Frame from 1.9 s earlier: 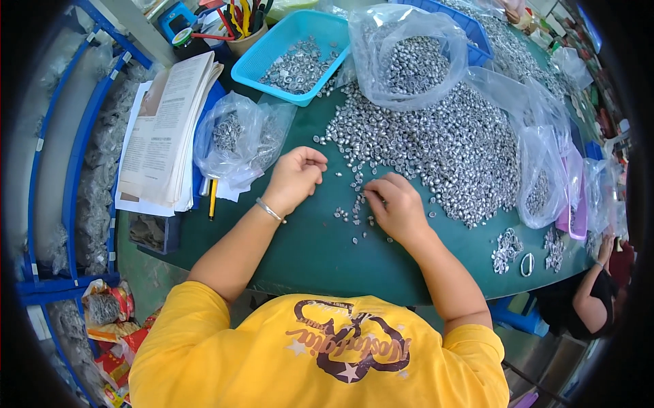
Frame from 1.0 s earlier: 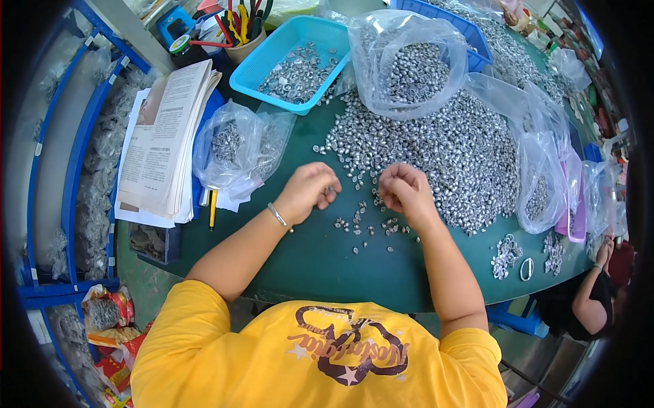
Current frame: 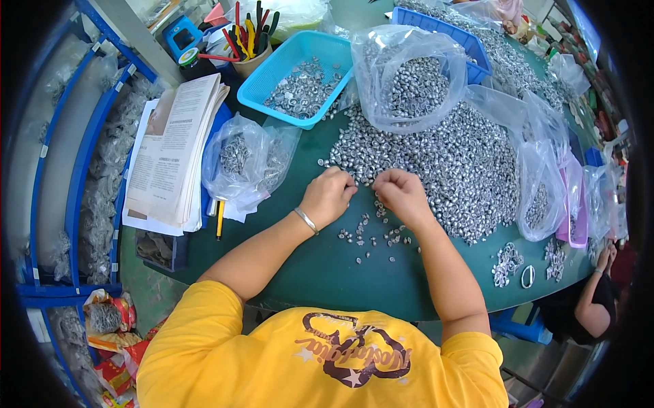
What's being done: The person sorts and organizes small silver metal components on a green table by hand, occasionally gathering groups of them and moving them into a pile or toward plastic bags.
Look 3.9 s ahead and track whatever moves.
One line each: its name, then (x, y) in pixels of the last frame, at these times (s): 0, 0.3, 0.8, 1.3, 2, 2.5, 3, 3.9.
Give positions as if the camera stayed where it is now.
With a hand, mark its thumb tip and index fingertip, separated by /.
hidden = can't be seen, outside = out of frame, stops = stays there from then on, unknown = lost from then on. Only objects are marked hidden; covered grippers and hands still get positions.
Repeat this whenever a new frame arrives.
handful of small silver metal pieces: (327, 180) (325, 174) hidden hidden hidden hidden (336, 192) hidden
left hand: (356, 189)/(350, 182) (338, 175)/(338, 175) (338, 173)/(336, 176) (345, 173)/(344, 170) (336, 170)/(333, 172) (346, 208)/(345, 198) (354, 200)/(351, 198) (343, 184)/(346, 179)
right hand: (378, 185)/(373, 187) (360, 189)/(362, 188) (357, 186)/(360, 184) (351, 180)/(354, 176) (394, 167)/(388, 168) (380, 185)/(380, 183) (377, 186)/(381, 183) (385, 187)/(380, 180)

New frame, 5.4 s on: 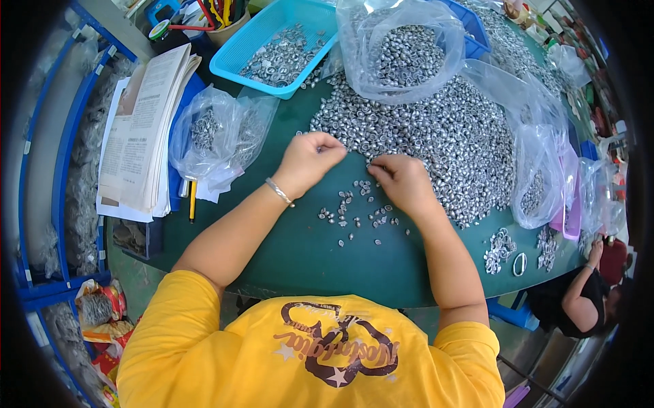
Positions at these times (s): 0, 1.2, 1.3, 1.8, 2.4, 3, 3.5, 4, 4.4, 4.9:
left hand: (343, 150)/(344, 147) (351, 184)/(350, 180) (353, 180)/(353, 176) (357, 190)/(353, 186) (354, 195)/(354, 190) (351, 190)/(348, 183) (339, 191)/(340, 182) (341, 202)/(338, 199) (342, 209)/(337, 203) (343, 208)/(338, 197)
right hand: (376, 166)/(375, 162) (400, 176)/(395, 181) (388, 184)/(382, 189) (401, 178)/(401, 184) (377, 180)/(375, 182) (376, 203)/(377, 200) (358, 199)/(357, 192) (362, 211)/(360, 203) (361, 197)/(358, 197) (355, 203)/(351, 198)

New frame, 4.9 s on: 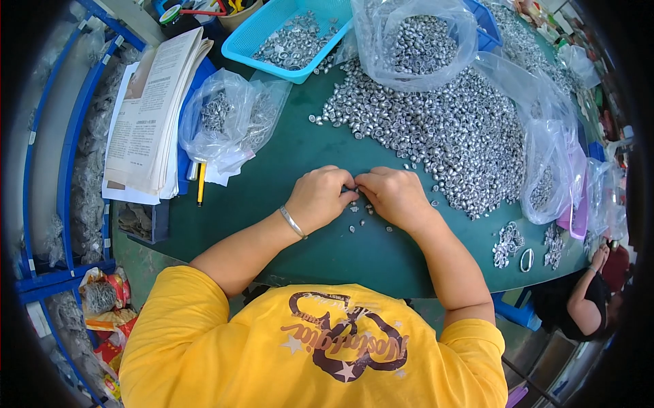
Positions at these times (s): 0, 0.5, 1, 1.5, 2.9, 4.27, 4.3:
left hand: (354, 195)/(349, 183) (360, 193)/(359, 184) (367, 196)/(364, 190) (282, 55)/(298, 59) (344, 176)/(343, 181) (376, 174)/(375, 176) (377, 179)/(375, 180)
right hand: (366, 190)/(362, 185) (370, 192)/(369, 183) (373, 195)/(375, 187) (384, 183)/(383, 178) (380, 203)/(379, 199) (407, 202)/(402, 200) (402, 201)/(398, 199)

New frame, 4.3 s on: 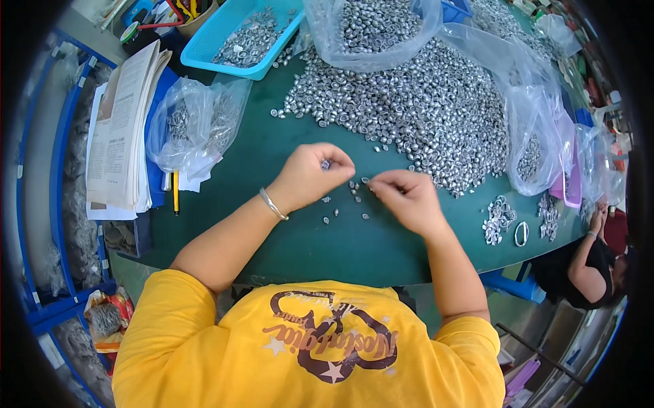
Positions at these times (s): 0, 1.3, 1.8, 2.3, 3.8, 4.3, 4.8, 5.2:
handful of small silver metal pieces: (325, 164) hidden (339, 182) hidden hidden (266, 184) (265, 188) (276, 185)
left hand: (347, 165)/(346, 166) (374, 194)/(376, 188) (348, 162)/(351, 163) (333, 198)/(329, 192) (308, 186)/(306, 178) (293, 188)/(295, 182) (268, 166)/(275, 176) (285, 172)/(293, 174)
right hand: (377, 184)/(373, 184) (389, 194)/(389, 189) (367, 221)/(371, 212) (395, 202)/(396, 199) (350, 179)/(344, 182) (337, 183)/(332, 185) (314, 200)/(312, 194) (355, 176)/(354, 172)

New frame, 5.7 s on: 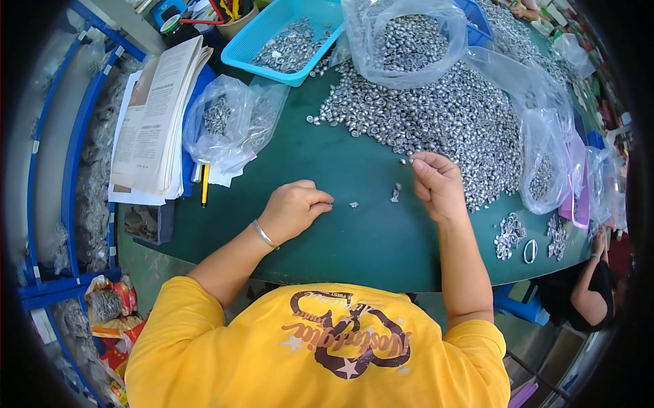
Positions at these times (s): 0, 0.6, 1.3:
handful of small silver metal pieces: (323, 184) (346, 179) hidden
handful of small silver metal pieces: hidden (410, 195) (543, 182)
left hand: (328, 209)/(328, 201) (346, 155)/(350, 164) (340, 153)/(343, 136)
right hand: (412, 163)/(409, 160) (422, 179)/(414, 175) (562, 180)/(549, 176)

